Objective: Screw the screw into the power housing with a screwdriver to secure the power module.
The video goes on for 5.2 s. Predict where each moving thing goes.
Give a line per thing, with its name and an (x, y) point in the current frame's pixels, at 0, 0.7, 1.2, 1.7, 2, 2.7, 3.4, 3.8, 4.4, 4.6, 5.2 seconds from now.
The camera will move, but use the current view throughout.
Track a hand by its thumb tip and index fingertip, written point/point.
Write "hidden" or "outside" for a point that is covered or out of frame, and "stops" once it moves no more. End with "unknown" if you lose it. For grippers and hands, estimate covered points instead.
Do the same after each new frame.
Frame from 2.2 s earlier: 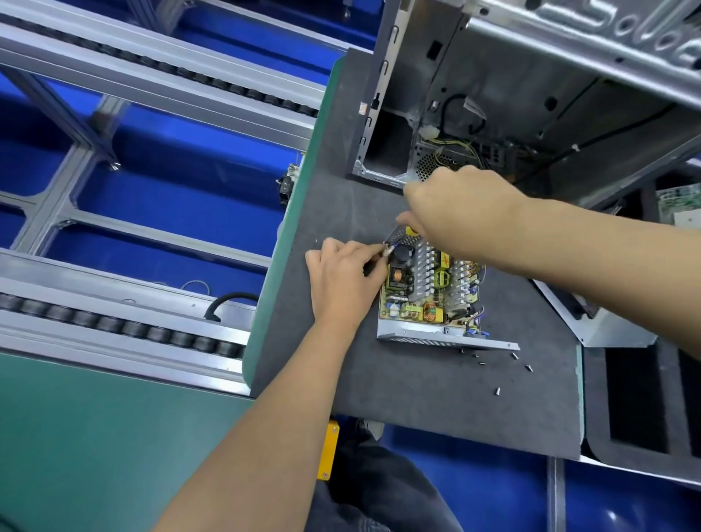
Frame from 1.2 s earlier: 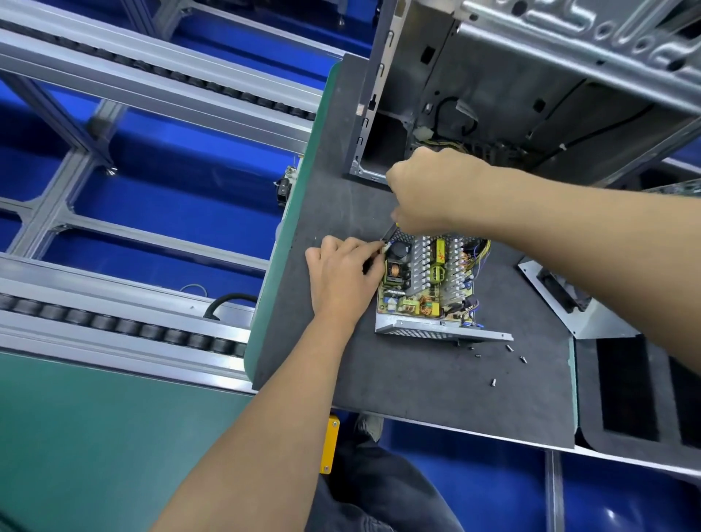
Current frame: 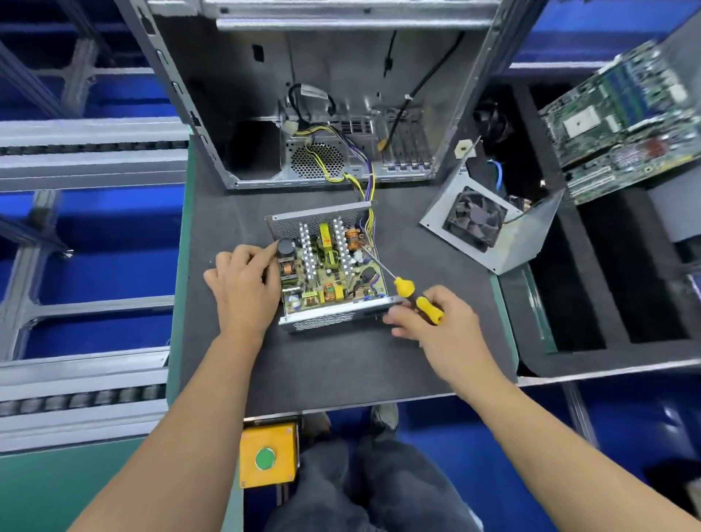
yellow and black screwdriver: (405, 289) (477, 276) (463, 295) (460, 287) (463, 285) (461, 283) (461, 283) (461, 283) (461, 283) (459, 286) (435, 229)
power supply housing with circuit board: (329, 267) (317, 243) (315, 237) (316, 243) stops
small board screw: hidden hidden hidden hidden hidden hidden hidden (557, 288) (493, 263) (466, 253) (360, 212)
left hand: (265, 262)/(270, 252) (236, 257)/(245, 247) (355, 284)/(358, 264) (426, 304)/(426, 294) (418, 305)/(421, 295) (426, 283)/(431, 274) (423, 274)/(429, 265) (453, 276)/(458, 265) (449, 284)/(470, 284) (434, 263)/(441, 256) (339, 219)/(343, 208)
right hand: (392, 313)/(410, 317) (473, 286)/(496, 319) (460, 317)/(474, 298) (465, 305)/(471, 286) (470, 306)/(476, 287) (614, 287)/(605, 276) (546, 316)/(527, 306) (565, 281)/(558, 285) (470, 268)/(473, 280) (465, 307)/(483, 288) (471, 236)/(454, 219)

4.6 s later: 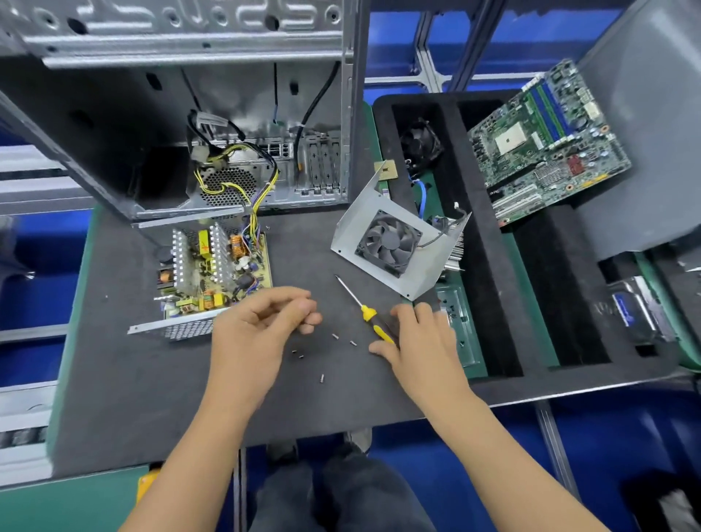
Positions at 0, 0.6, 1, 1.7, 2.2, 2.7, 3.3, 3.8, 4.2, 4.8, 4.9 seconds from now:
yellow and black screwdriver: (369, 314) (296, 266) (262, 267) (241, 232) (219, 246) (234, 257) (223, 255) (276, 251) (265, 250) (242, 253) (239, 254)
power supply housing with circuit board: (210, 274) (210, 274) (210, 274) (210, 274) (210, 274) (209, 273) (205, 272) (198, 269) stops
small board screw: (349, 286) (205, 253) (170, 264) (163, 268) hidden hidden hidden (231, 278) (220, 273) hidden hidden
left hand: (305, 300)/(308, 294) (184, 261)/(183, 250) (177, 268)/(160, 254) (182, 279)/(164, 241) (203, 309)/(210, 302) (211, 336)/(227, 296) (182, 292)/(202, 305) (202, 332)/(212, 315) (211, 331)/(204, 306) (195, 324)/(203, 304) (195, 323)/(202, 300)
right hand: (370, 338)/(394, 315) (327, 275)/(306, 257) (290, 273)/(271, 257) (251, 200)/(261, 194) (216, 223)/(219, 200) (233, 236)/(236, 217) (219, 235)/(223, 217) (286, 227)/(286, 210) (273, 224)/(275, 208) (248, 230)/(251, 213) (244, 231)/(247, 214)

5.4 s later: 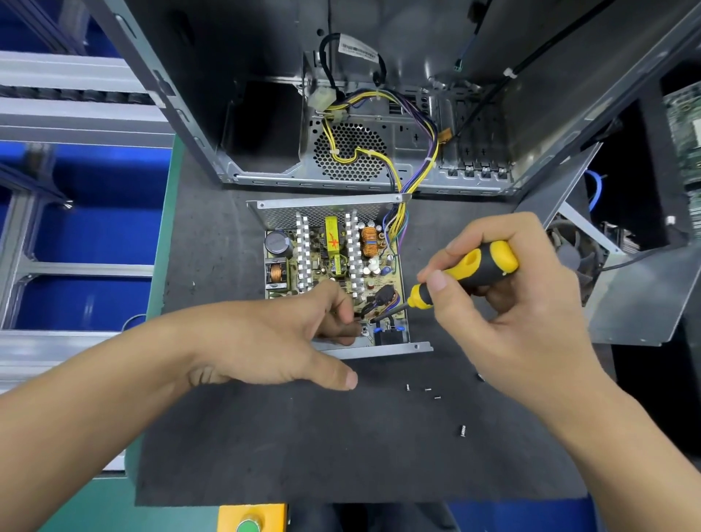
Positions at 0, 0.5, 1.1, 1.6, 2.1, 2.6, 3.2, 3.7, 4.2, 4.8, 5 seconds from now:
yellow and black screwdriver: (424, 295) (389, 299) (383, 307) (373, 320) (374, 320) (382, 319) (368, 328) (360, 335) (373, 321) (374, 325) (370, 330)
left hand: (358, 385)/(352, 328) (348, 387)/(348, 332) (347, 390)/(348, 334) (347, 383)/(353, 333) (352, 376)/(351, 327) (354, 376)/(362, 327) (213, 285)/(211, 311) (236, 297)/(230, 318) (235, 299)/(230, 321) (240, 298)/(235, 320) (241, 298)/(235, 321)
right hand: (428, 275)/(455, 258) (387, 284)/(400, 262) (375, 301)/(390, 282) (370, 325)/(397, 308) (380, 321)/(389, 308) (355, 328)/(377, 301) (371, 321)/(406, 317) (345, 335)/(381, 310) (401, 327)/(386, 304) (389, 323)/(416, 316) (441, 350)/(433, 349)

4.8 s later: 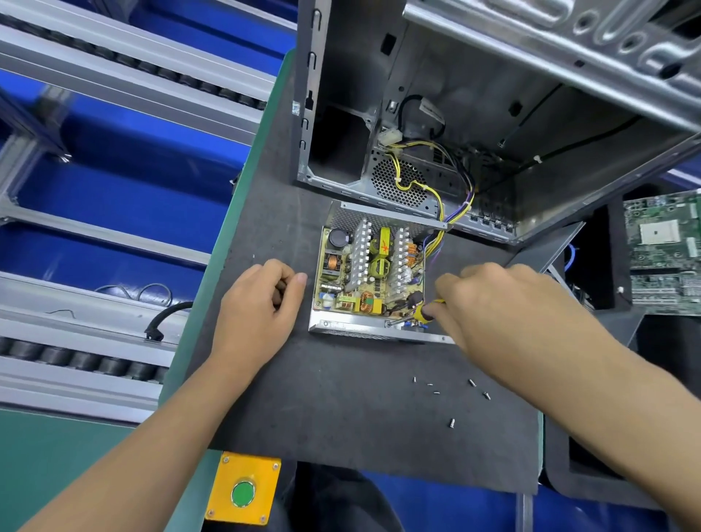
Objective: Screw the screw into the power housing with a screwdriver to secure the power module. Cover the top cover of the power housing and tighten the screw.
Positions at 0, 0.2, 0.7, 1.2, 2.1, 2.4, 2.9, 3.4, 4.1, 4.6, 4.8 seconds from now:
yellow and black screwdriver: (423, 313) (419, 316) (523, 351) (495, 364) stops
black cooling fan: (548, 300) (548, 300) (548, 300) (548, 300) (616, 294) (440, 291) (372, 294) (369, 317) (364, 319) stops
left hand: (298, 277)/(288, 294) (300, 276)/(288, 295) (295, 277)/(289, 294) (344, 273)/(342, 294) (501, 290)/(488, 258) (424, 281)/(434, 241) (367, 314)/(358, 283) (377, 345)/(367, 307) (380, 337)/(371, 310) stops
right hand: (429, 316)/(460, 310) (462, 344)/(475, 331) (545, 362)/(545, 373) (597, 353)/(631, 362) (566, 321)/(683, 223) (491, 300)/(507, 210) (409, 285)/(407, 293) (423, 300)/(412, 298) (469, 305)/(452, 306) (431, 297)/(427, 287) (430, 307)/(429, 304)

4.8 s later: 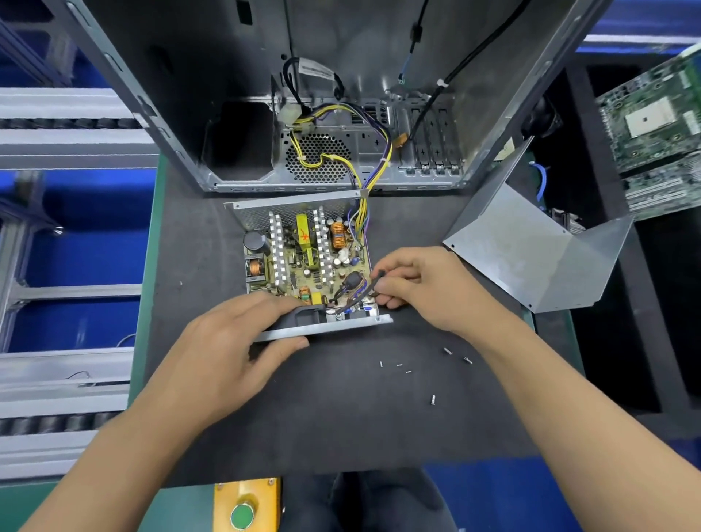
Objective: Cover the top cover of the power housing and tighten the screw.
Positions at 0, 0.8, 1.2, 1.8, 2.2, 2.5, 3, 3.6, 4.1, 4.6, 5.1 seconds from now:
power supply housing with circuit board: (308, 269) (307, 266) (306, 266) (306, 266) (305, 264) (307, 265) (310, 265) (310, 267) (316, 280) (329, 280) (327, 284)
black cooling fan: (301, 318) (298, 317) (298, 317) (298, 318) (297, 317) (299, 316) (296, 311) (293, 306) hidden hidden hidden
left hand: (301, 336)/(298, 307) (302, 337)/(300, 304) (302, 336)/(300, 303) (302, 336)/(300, 305) (302, 336)/(297, 302) (301, 336)/(295, 297) (293, 334)/(302, 292) (293, 329)/(302, 288) (285, 280)/(302, 249) (298, 268)/(317, 240) (295, 274)/(316, 236)
right hand: (378, 284)/(372, 281) (373, 298)/(369, 297) (371, 295)/(367, 303) (370, 296)/(377, 302) (369, 298)/(377, 295) (440, 377)/(455, 370) (405, 379)/(408, 365) (436, 397)/(436, 395) (565, 311)/(568, 299) (409, 255)/(401, 250) (358, 218)/(347, 210)

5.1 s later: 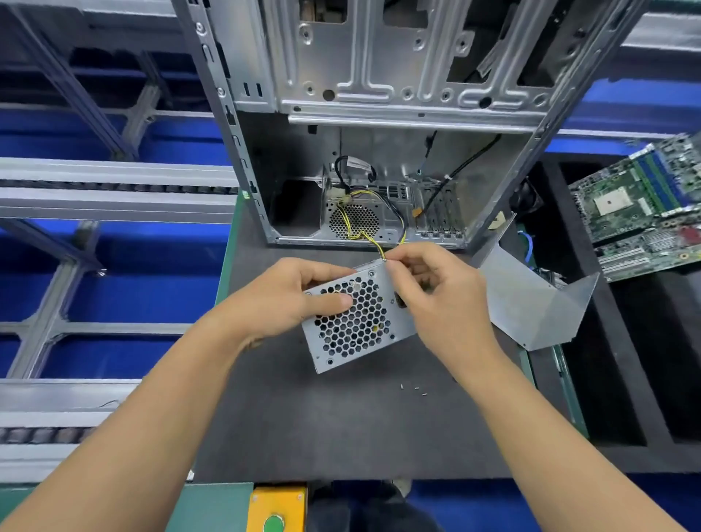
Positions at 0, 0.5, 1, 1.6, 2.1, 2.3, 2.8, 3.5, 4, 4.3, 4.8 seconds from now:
yellow and black screwdriver: hidden hidden hidden hidden (474, 356) (487, 340) (487, 233) (428, 222) (409, 219) (390, 224) (397, 230)
power supply housing with circuit board: (364, 314) (361, 317) (358, 312) (354, 302) (364, 300) (365, 299) (366, 301) (366, 299) stops
silver fan screw: hidden (372, 272) hidden hidden (365, 262) stops
left hand: (348, 301)/(361, 276) (350, 302)/(364, 279) (346, 297)/(362, 278) (343, 288)/(360, 272) (343, 287)/(363, 275) (345, 287)/(366, 271) (348, 288)/(369, 260) (348, 287)/(370, 259) (345, 285)/(366, 255) stops
right hand: (393, 264)/(388, 258) (382, 276)/(375, 272) (373, 263)/(372, 268) (379, 263)/(371, 248) (486, 386)/(494, 365) (506, 358)/(508, 345) (544, 194)/(528, 205) (463, 188)/(453, 196) (390, 205)/(424, 164) (395, 205)/(396, 195) (406, 223)/(412, 222)

